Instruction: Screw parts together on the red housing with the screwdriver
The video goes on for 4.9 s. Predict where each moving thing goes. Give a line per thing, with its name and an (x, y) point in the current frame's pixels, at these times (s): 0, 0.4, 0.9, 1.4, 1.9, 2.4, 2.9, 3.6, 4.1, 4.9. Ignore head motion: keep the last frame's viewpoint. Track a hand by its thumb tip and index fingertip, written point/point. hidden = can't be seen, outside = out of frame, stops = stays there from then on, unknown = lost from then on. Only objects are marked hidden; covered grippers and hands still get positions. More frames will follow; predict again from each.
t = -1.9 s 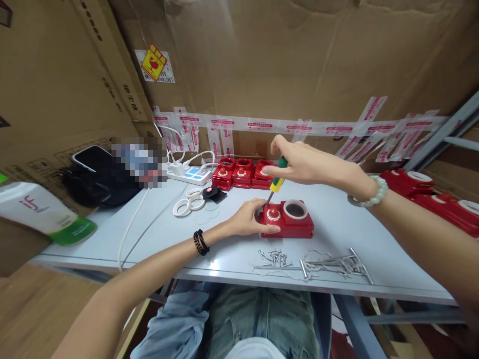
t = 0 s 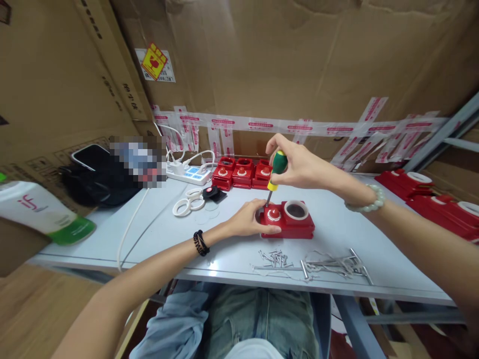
green and yellow screwdriver: (275, 177) (278, 177) (276, 176) (276, 177) (280, 172) (315, 169) (307, 182) (314, 186) (306, 191) (274, 196)
left hand: (282, 231)/(273, 214) (282, 231)/(273, 213) (281, 233)/(271, 212) (282, 232)/(272, 212) (276, 216)/(274, 202) (269, 204)/(270, 206) (271, 201)/(264, 204) (289, 257)/(271, 255) (279, 241)/(276, 200) (280, 235)/(275, 214)
right hand: (274, 176)/(269, 157) (273, 178)/(272, 153) (274, 173)/(277, 158) (272, 178)/(274, 152) (275, 169)/(282, 149) (305, 164)/(322, 147) (310, 170)/(322, 170) (316, 174)/(328, 171) (298, 176)/(314, 169) (257, 183)/(274, 180)

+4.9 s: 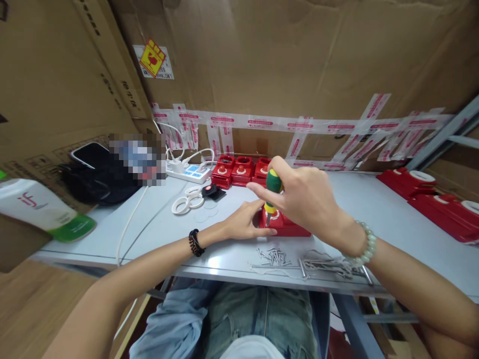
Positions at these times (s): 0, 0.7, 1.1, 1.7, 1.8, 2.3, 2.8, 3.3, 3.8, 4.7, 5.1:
green and yellow screwdriver: (272, 194) (271, 196) (272, 200) (272, 203) (275, 203) (274, 199) (274, 199) (278, 200) (279, 204) (275, 197) (278, 195)
left hand: (278, 234)/(274, 213) (279, 233)/(275, 211) (279, 233)/(273, 213) (280, 234)/(275, 212) (279, 234)/(275, 209) (278, 232)/(275, 207) (278, 233)/(274, 208) (278, 233)/(276, 206) (279, 233)/(277, 206) (279, 234)/(275, 211) (279, 235)/(278, 202)
right hand: (255, 182)/(272, 178) (254, 189)/(273, 181) (269, 194)/(281, 197) (275, 191)/(272, 194) (272, 189)/(274, 183) (264, 193)/(268, 187) (266, 192)/(272, 186) (266, 191)/(266, 174) (264, 194)/(261, 172) (267, 191)/(261, 179) (269, 181)/(263, 172)

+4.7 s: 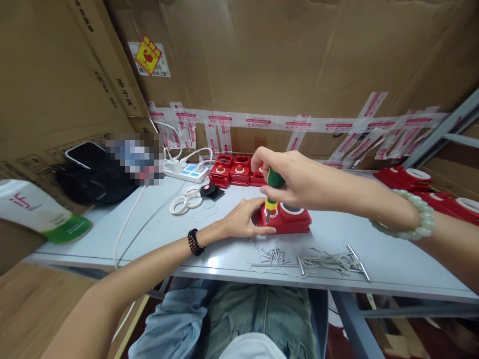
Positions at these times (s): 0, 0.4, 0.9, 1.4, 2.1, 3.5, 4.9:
green and yellow screwdriver: (273, 195) (276, 193) (271, 186) (282, 186) (279, 183) (284, 185) (320, 162)
left hand: (277, 232)/(274, 209) (278, 234)/(277, 200) (285, 209)/(271, 199) (290, 209)/(282, 195) (281, 205)/(273, 199) (269, 224)/(270, 222) (270, 252)/(272, 249)
right hand: (266, 189)/(259, 178) (267, 179)/(262, 170) (263, 179)/(262, 173) (276, 188)/(273, 164) (271, 187)/(269, 164) (274, 188)/(275, 164) (299, 167)/(315, 132)

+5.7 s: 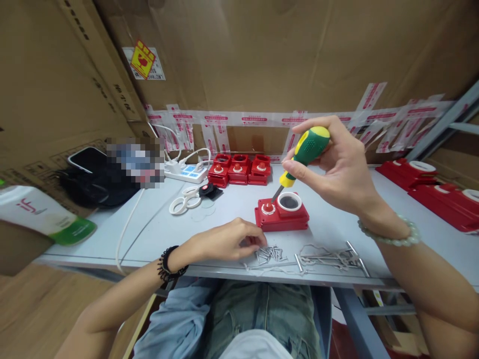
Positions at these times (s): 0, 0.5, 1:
green and yellow screwdriver: (301, 162) (318, 149) (360, 149)
red housing cover with white ring and knob: (282, 209) (285, 209) (258, 180)
left hand: (255, 250)/(266, 252) (284, 234)/(284, 192) (262, 200)/(255, 170)
right hand: (283, 166)/(291, 136) (298, 153)/(314, 119) (325, 144)/(334, 140)

